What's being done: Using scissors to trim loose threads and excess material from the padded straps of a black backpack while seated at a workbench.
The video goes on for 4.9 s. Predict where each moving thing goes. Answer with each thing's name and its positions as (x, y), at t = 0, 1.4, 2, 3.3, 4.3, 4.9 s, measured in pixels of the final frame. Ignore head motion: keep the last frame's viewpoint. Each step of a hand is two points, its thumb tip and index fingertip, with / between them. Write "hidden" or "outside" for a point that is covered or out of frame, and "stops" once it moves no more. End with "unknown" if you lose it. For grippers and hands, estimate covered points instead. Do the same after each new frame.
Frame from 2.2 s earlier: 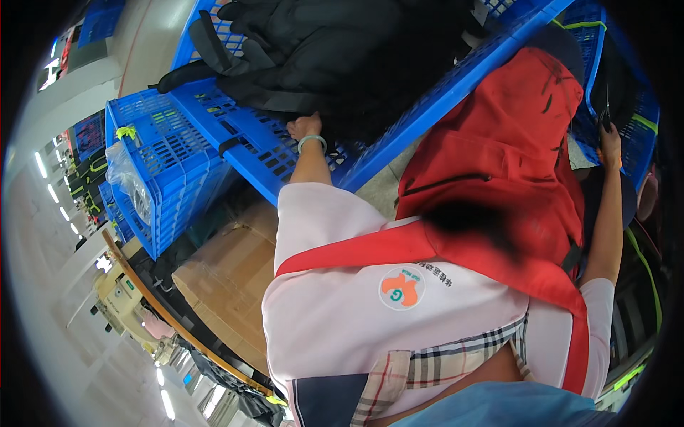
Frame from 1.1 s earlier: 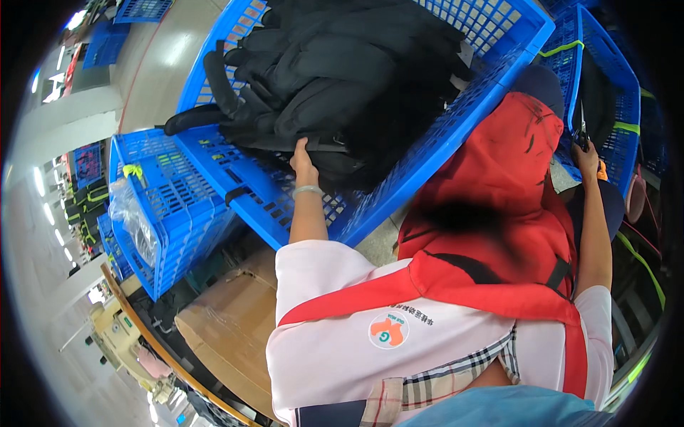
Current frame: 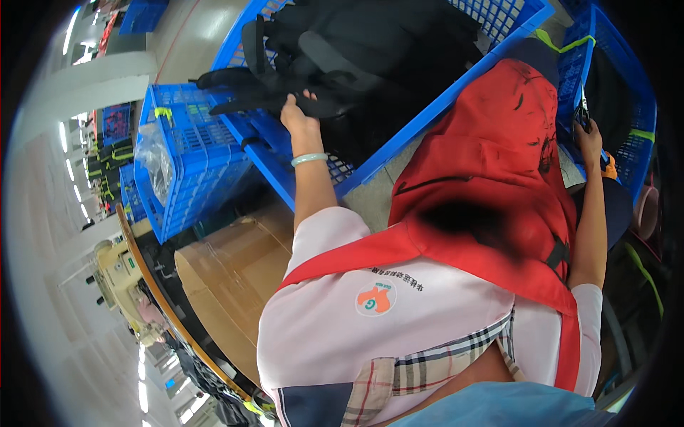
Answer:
black padded backpack strap: (284, 102) (553, 68) (558, 73) (547, 69) (554, 80) (556, 82)
black-handled scissors: (584, 109) (584, 123) (563, 162) (556, 155) (552, 145) (555, 141)
left hand: (289, 95)/(292, 90) (544, 116)/(548, 99) (540, 110)/(545, 91) (536, 126)/(544, 108) (541, 103)/(542, 85) (544, 116)/(547, 97)
right hand: (577, 120)/(581, 116) (566, 130)/(570, 127) (550, 211)/(562, 175) (539, 183)/(551, 170) (538, 168)/(546, 167) (543, 165)/(552, 156)

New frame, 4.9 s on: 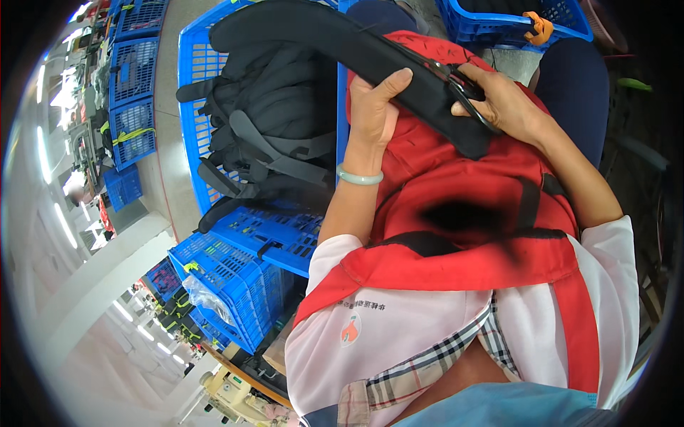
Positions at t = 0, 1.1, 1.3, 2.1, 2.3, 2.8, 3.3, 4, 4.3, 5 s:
black padded backpack strap: (361, 50) (364, 49) (319, 65) (342, 51) (343, 51) (343, 56) (346, 59) (333, 63) (340, 62) (344, 63)
black-handled scissors: (448, 76) (457, 83) (461, 85) (451, 87) stops
left hand: (407, 73)/(396, 52) (421, 77)/(414, 62) (433, 97)/(423, 84) (386, 69)/(376, 54) (386, 68)/(378, 53) (388, 72)/(378, 56) (389, 78)/(380, 59) (391, 82)/(382, 62) (389, 81)/(380, 61) (401, 87)/(392, 66)
right hand: (451, 114)/(463, 88) (457, 120)/(466, 97) (461, 128)/(469, 97) (448, 128)/(461, 98) (448, 127)/(463, 98) (458, 136)/(460, 84) (453, 131)/(473, 100) (450, 133)/(467, 96) (457, 140)/(466, 91) (449, 131)/(466, 100)

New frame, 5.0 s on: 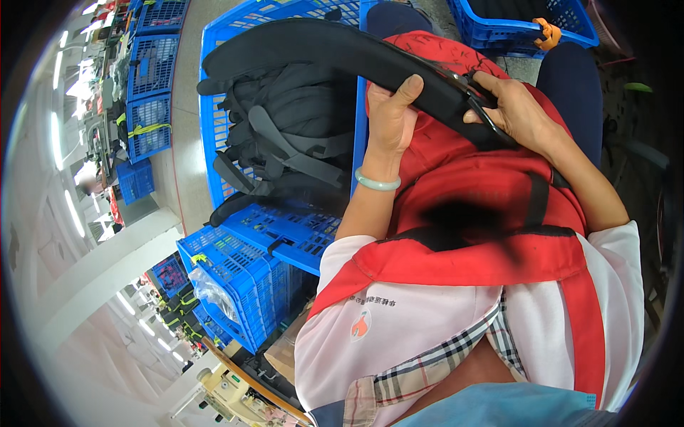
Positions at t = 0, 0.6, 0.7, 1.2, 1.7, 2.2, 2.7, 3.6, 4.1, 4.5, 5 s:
black padded backpack strap: (366, 56) (358, 56) (357, 56) (350, 52) (354, 51) (355, 48) (350, 44) (352, 46) (348, 43) (350, 33) (364, 18)
black-handled scissors: (463, 83) (453, 82) (451, 80) (447, 78) (442, 72) (443, 69) (438, 63) (439, 63) (439, 56) (442, 48) (441, 29)
left hand: (418, 79)/(410, 60) (397, 73)/(389, 57) (399, 74)/(390, 56) (379, 61)/(368, 47) (393, 62)/(381, 47) (400, 62)/(390, 46) (373, 43)/(364, 34) (382, 53)/(367, 34) (353, 42)/(338, 24) (371, 39)/(354, 19) (387, 26)/(370, 6)
right hand: (463, 123)/(479, 97) (453, 121)/(469, 95) (451, 119)/(468, 94) (445, 118)/(459, 88) (445, 115)/(457, 86) (444, 113)/(456, 83) (440, 112)/(452, 76) (441, 112)/(454, 78) (443, 107)/(453, 72) (446, 104)/(460, 64) (447, 88)/(465, 59)

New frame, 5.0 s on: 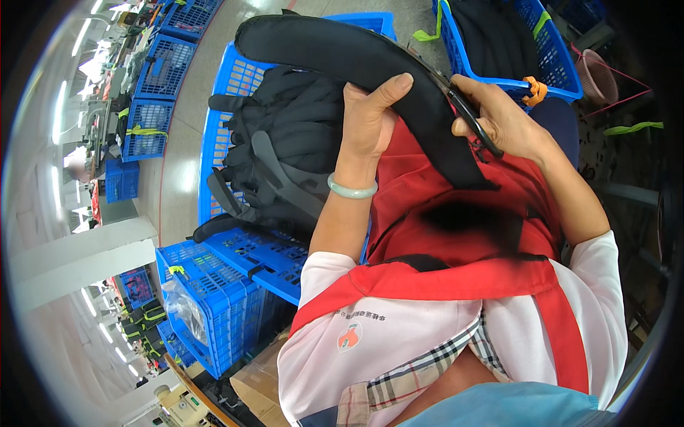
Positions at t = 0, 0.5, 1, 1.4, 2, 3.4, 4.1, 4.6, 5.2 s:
black padded backpack strap: (391, 68) (380, 33) (431, 181) (412, 180) (405, 173) (416, 152) (417, 161) (417, 163) (418, 169)
black-handled scissors: (447, 85) (493, 27) (476, 80) (488, 113) (473, 115) (455, 98) (457, 103) (460, 103) (469, 99)
left hand: (407, 78)/(398, 59) (402, 81)/(397, 63) (464, 135)/(455, 128) (449, 137)/(449, 126) (437, 133)/(438, 123) (416, 76)/(417, 71) (415, 81)/(416, 76) (417, 82)/(418, 77) (427, 89)/(428, 84)
right hand: (446, 133)/(461, 112) (477, 67)/(480, 68) (457, 103)/(460, 111) (476, 132)/(479, 134) (470, 149)/(470, 133) (453, 138)/(469, 109) (458, 144)/(473, 121) (460, 144)/(478, 124) (470, 131)/(484, 113)

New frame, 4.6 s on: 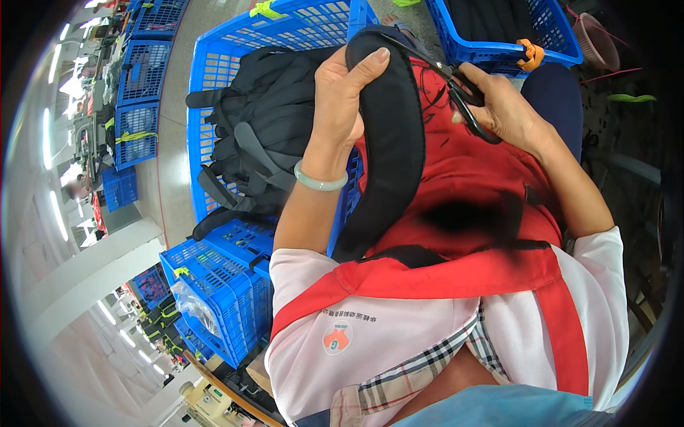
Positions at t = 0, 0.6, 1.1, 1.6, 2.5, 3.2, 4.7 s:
black padded backpack strap: (395, 149) (398, 154) (399, 156) (399, 160) (400, 163) (387, 161) (390, 158)
black-handled scissors: (445, 73) (454, 67) (454, 72) (456, 78) (461, 85) (434, 96) (414, 112)
left hand: (387, 55)/(388, 49) (401, 62)/(403, 56) (405, 70)/(406, 63) (405, 74)/(407, 70) (407, 79)/(410, 74) (372, 67)/(378, 64) (357, 69)/(360, 62)
right hand: (446, 120)/(467, 95) (458, 105)/(474, 82) (461, 115)/(480, 92) (467, 122)/(476, 98) (466, 114)/(478, 111) (435, 128)/(451, 116) (410, 152)/(422, 145)

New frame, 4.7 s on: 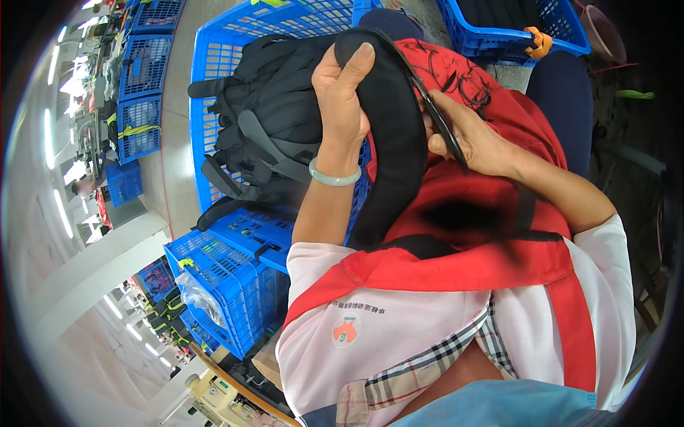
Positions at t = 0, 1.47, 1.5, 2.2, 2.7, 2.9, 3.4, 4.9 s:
black padded backpack strap: (400, 141) (397, 136) (397, 135) (400, 136) (422, 137) (430, 140) (449, 159) (461, 173)
black-handled scissors: (423, 94) (430, 85) (429, 85) (429, 88) (476, 82) (494, 87) (540, 103) (574, 124)
left hand: (364, 50)/(367, 43) (377, 50)/(370, 43) (377, 50)/(370, 42) (381, 52)/(375, 43) (432, 58)/(424, 47) (455, 66)/(447, 54) (501, 100)/(494, 82) (532, 126)/(527, 107)
right hand: (421, 135)/(432, 129) (427, 139)/(439, 113) (427, 141)/(438, 114) (429, 133)/(430, 116) (476, 124)/(475, 108) (497, 129)/(494, 110) (542, 149)/(541, 133) (574, 174)/(579, 150)

